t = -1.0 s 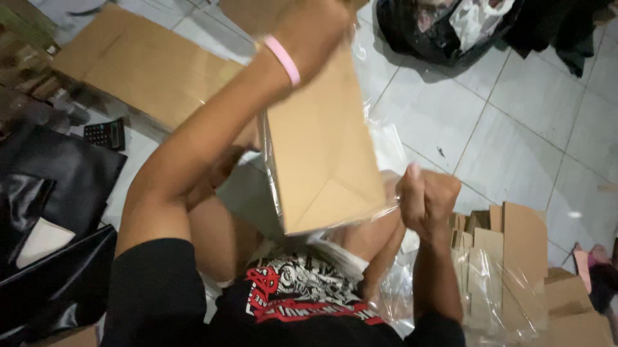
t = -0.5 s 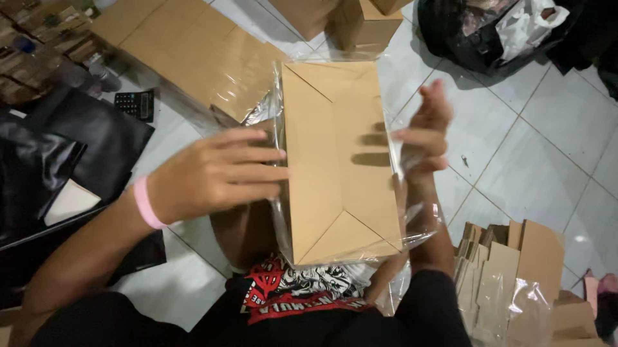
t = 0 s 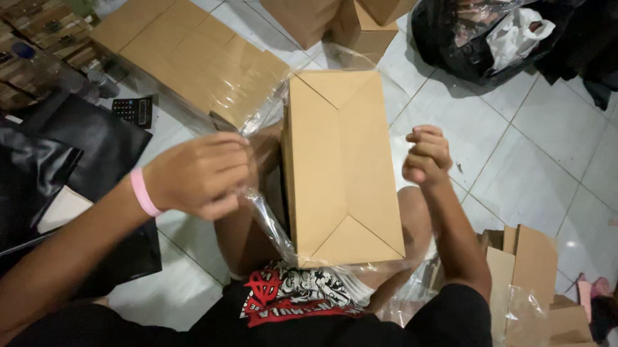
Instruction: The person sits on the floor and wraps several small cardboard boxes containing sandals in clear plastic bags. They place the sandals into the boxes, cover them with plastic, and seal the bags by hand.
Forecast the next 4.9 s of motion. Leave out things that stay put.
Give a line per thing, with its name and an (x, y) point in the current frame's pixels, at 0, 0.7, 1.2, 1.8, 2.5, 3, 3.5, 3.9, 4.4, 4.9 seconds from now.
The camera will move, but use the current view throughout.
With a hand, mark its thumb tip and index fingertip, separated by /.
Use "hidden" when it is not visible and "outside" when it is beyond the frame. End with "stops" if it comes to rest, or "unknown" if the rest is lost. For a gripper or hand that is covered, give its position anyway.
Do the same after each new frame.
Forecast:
stack of folded brown cardboard boxes: (344, 166) (358, 196) (375, 205) (401, 219) (404, 224) (411, 216) (389, 226) (367, 181) (354, 191) (359, 181)
clear plastic bag: (333, 173) (360, 206) (374, 214) (399, 224) (400, 227) (411, 214) (387, 231) (360, 182) (348, 197) (354, 192)
left hand: (237, 191)/(234, 179) (349, 266)/(326, 211) (354, 292)/(343, 218) (398, 275)/(376, 246) outside/(338, 266) outside/(372, 289) (485, 225)/(406, 187) (441, 89)/(393, 104) (409, 150)/(380, 146) (391, 166)/(375, 158)
right hand: (425, 185)/(413, 159) (410, 247)/(400, 226) (416, 278)/(414, 235) (473, 316)/(459, 282) (403, 260)/(416, 257) (394, 232)/(400, 227) (391, 196)/(397, 191) (349, 138)/(362, 135) (331, 166)/(312, 142) (355, 202)/(348, 186)

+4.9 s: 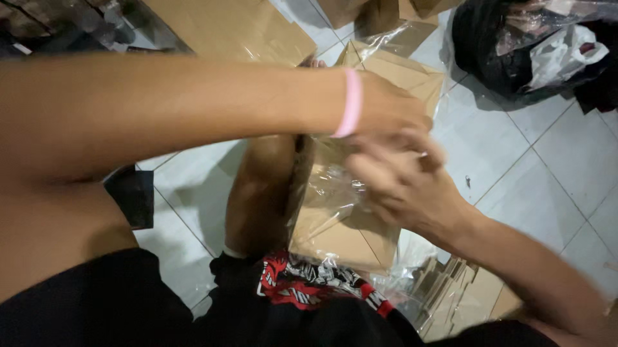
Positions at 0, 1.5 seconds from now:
stack of folded brown cardboard boxes: (359, 164) (372, 143)
clear plastic bag: (352, 173) (376, 148)
left hand: (395, 155)/(381, 145) (368, 143)/(383, 118)
right hand: (352, 184)/(347, 166) (397, 129)/(398, 120)

